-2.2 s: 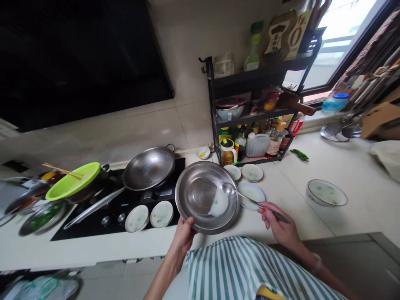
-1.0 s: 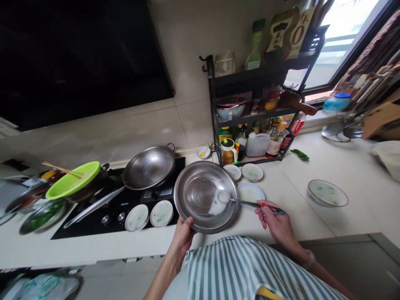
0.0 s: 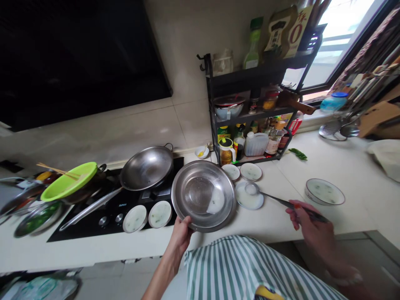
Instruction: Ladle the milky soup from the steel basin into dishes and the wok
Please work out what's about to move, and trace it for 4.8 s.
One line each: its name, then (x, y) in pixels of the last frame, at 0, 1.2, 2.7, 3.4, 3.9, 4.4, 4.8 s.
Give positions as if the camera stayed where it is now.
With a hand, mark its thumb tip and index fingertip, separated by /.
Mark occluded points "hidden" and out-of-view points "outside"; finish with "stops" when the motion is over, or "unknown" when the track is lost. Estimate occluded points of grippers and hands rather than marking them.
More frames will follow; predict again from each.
long-handled steel ladle: (279, 200) (242, 205) (251, 204) (276, 200) (278, 204) (242, 206) (244, 204)
right hand: (294, 204)/(290, 202) (255, 205)/(250, 203) (266, 205)/(262, 203) (291, 204)/(287, 201) (292, 216)/(285, 209) (252, 213)/(246, 209) (259, 204)/(255, 203)

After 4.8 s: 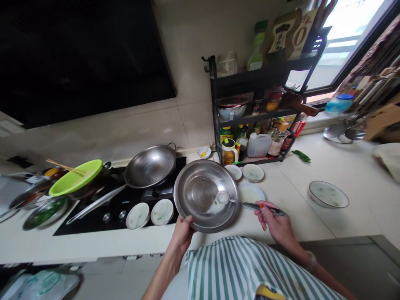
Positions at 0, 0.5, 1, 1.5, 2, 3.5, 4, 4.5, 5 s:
long-handled steel ladle: (246, 204) (249, 204) (253, 205) (277, 203) (279, 210) (248, 204) (265, 202) (277, 208) (243, 203)
right hand: (261, 204)/(257, 203) (265, 204)/(260, 203) (269, 205)/(265, 204) (295, 205)/(291, 204) (291, 223)/(282, 216) (263, 203)/(259, 202) (280, 203)/(276, 202) (291, 221)/(285, 215) (256, 215)/(249, 210)

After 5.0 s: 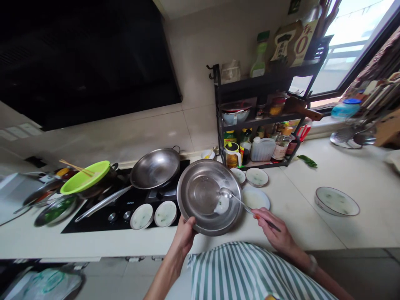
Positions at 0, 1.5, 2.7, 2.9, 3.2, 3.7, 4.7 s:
steel basin: (209, 197) (206, 197) (225, 175) (230, 173) (244, 172) (261, 179) (241, 172)
long-handled steel ladle: (246, 207) (288, 215) (287, 215) (283, 214) (282, 211) (282, 213) (285, 217)
left hand: (197, 221)/(195, 213) (195, 221)/(193, 214) (211, 197)/(209, 187) (216, 194)/(212, 180) (225, 194)/(218, 172) (231, 202)/(226, 179) (221, 196)/(211, 172)
right hand: (260, 219)/(253, 214) (303, 223)/(297, 217) (304, 219)/(298, 217) (300, 217)/(295, 215) (296, 214)/(291, 212) (299, 216)/(294, 215) (299, 230)/(288, 222)

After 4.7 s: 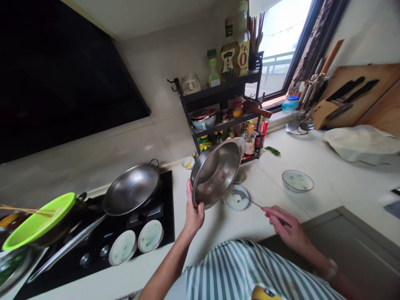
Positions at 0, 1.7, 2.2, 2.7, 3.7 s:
steel basin: (216, 173) (214, 176) (201, 182) (189, 211) (197, 211)
long-handled steel ladle: (259, 206) (258, 210) (257, 209) (271, 200) (233, 214)
left hand: (202, 201)/(188, 180) (202, 200)/(193, 183) (197, 208)/(193, 203) (185, 239)/(180, 236) (190, 238)/(187, 231)
right hand: (271, 215)/(262, 210) (275, 228)/(263, 223) (275, 222)/(263, 217) (285, 203)/(282, 201) (235, 218)/(235, 214)

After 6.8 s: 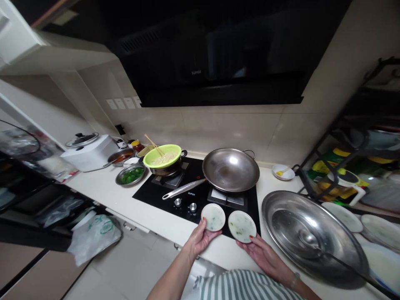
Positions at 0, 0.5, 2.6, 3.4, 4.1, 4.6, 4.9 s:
small white bowl: (213, 217) (212, 217) (213, 162) (221, 163) (233, 156) (229, 158) (228, 159)
small white bowl: (242, 227) (242, 226) (244, 165) (255, 162) (253, 163) (248, 161) (247, 162)
left hand: (205, 216)/(209, 216) (205, 217)/(208, 216) (206, 159)/(208, 162) (221, 158)/(217, 159) (234, 169)/(235, 153) (223, 169)/(233, 154) (223, 171)/(232, 156)
right hand: (249, 236)/(246, 232) (250, 234)/(247, 229) (244, 165)/(244, 157) (260, 164)/(262, 162) (256, 169)/(261, 155) (252, 169)/(251, 153) (252, 170)/(251, 154)

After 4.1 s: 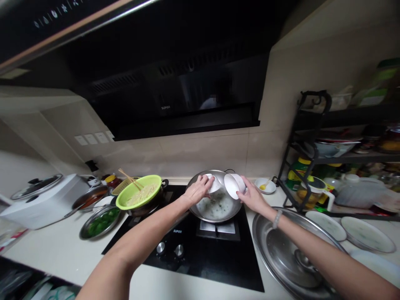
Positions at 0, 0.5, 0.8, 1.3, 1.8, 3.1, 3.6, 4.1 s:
small white bowl: (212, 183) (209, 184) (208, 186) (205, 184) (211, 193) outside outside outside
small white bowl: (234, 185) (228, 184) (228, 185) (228, 184) hidden outside outside outside
left hand: (215, 197)/(214, 179) (206, 197)/(213, 180) (206, 199)/(212, 181) (208, 195)/(205, 178) (205, 192)/(206, 191) outside outside/(393, 235) (396, 228)/outside
right hand: (237, 192)/(239, 176) (233, 193)/(230, 176) (233, 194)/(229, 177) (232, 190)/(233, 177) unknown

